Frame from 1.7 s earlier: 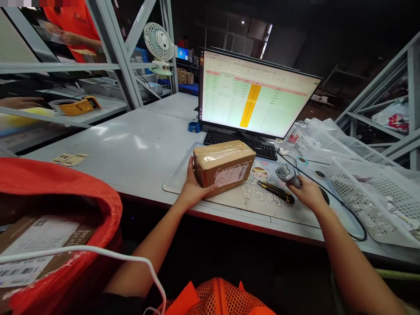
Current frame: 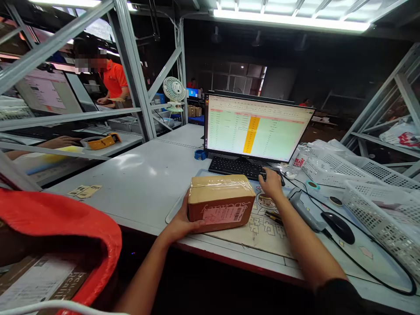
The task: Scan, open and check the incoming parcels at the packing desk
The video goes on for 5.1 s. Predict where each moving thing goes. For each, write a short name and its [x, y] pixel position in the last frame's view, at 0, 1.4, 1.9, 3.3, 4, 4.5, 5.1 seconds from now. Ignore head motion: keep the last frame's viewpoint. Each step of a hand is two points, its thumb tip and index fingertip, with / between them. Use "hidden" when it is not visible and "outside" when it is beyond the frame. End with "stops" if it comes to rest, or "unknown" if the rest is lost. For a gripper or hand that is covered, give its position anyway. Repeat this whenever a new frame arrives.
brown cardboard parcel: [221, 202] [223, 207] [206, 190] [215, 209] [228, 210] [226, 206] [222, 204]
black and yellow utility knife: [274, 218] [269, 210] [298, 224] hidden [265, 231] [266, 196] [275, 211]
left hand: [206, 219]/[193, 188] [208, 222]/[202, 197] [208, 211]/[202, 174] [217, 223]/[233, 192] [215, 233]/[203, 184] [209, 229]/[197, 184] [222, 205]/[219, 185]
right hand: [262, 176]/[263, 169] [261, 201]/[258, 205] [279, 201]/[283, 198] [258, 222]/[253, 204] [258, 206]/[244, 191] [271, 202]/[255, 192] [272, 211]/[268, 201]

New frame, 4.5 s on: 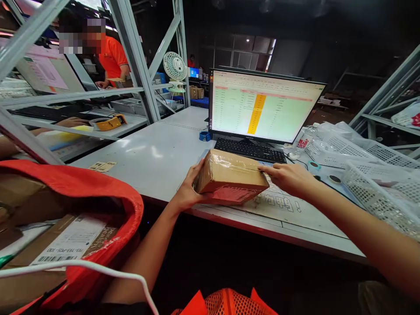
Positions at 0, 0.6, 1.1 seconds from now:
black and yellow utility knife: [268, 166] [275, 184] hidden
left hand: [216, 195]/[204, 158] [227, 176]/[224, 159] [227, 175]/[223, 167]
right hand: [272, 175]/[257, 168] [272, 186]/[269, 179] [228, 165]/[228, 158]

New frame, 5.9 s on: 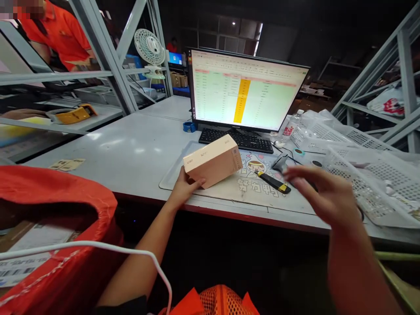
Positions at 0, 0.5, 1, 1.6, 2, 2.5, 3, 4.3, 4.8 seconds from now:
pale pink product box: [213, 162] [214, 170] [213, 170] [214, 171] [217, 171] [213, 169] [214, 171] hidden [180, 156]
grey barcode scanner: [283, 164] [283, 166] [272, 181] [272, 165] [281, 158] [286, 161] stops
black and yellow utility knife: [273, 182] [273, 182] [273, 182] [273, 182] [273, 182] [273, 182] [273, 182] [275, 178] [258, 171]
right hand: [292, 184]/[286, 173] [278, 173]/[285, 172] [273, 194]/[280, 190] [269, 175]/[273, 172] [276, 164]/[281, 163] [263, 141]/[263, 138] [248, 152]/[250, 143] [256, 174]/[253, 165] [255, 175]/[256, 161]

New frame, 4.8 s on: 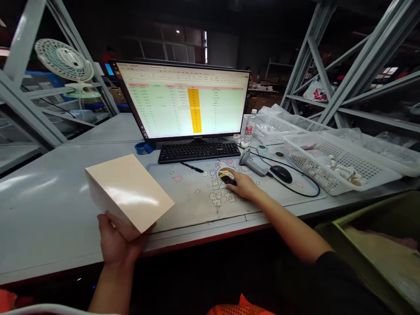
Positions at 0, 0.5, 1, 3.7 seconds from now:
pale pink product box: [130, 194] [136, 200] [142, 205] [143, 206]
grey barcode scanner: [253, 163] [247, 166] [245, 174] [245, 174]
black and yellow utility knife: [229, 180] [222, 188] stops
right hand: [228, 185]/[226, 170] [247, 176]/[249, 164] [279, 174]/[279, 164] [276, 176]/[274, 169]

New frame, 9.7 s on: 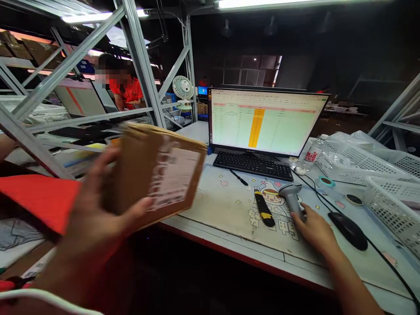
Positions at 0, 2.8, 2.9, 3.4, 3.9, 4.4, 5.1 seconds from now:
brown cardboard parcel: [159, 175] [215, 190] stops
grey barcode scanner: [293, 199] [280, 199] stops
black and yellow utility knife: [264, 208] [264, 208] [264, 208] [264, 208] [265, 207] [258, 185] [252, 184]
right hand: [292, 211]/[300, 204] [274, 175]/[276, 171] [272, 176]/[275, 172] [268, 175]/[271, 172] [254, 200]/[258, 188] [252, 175]/[253, 185] [246, 176]/[252, 188]

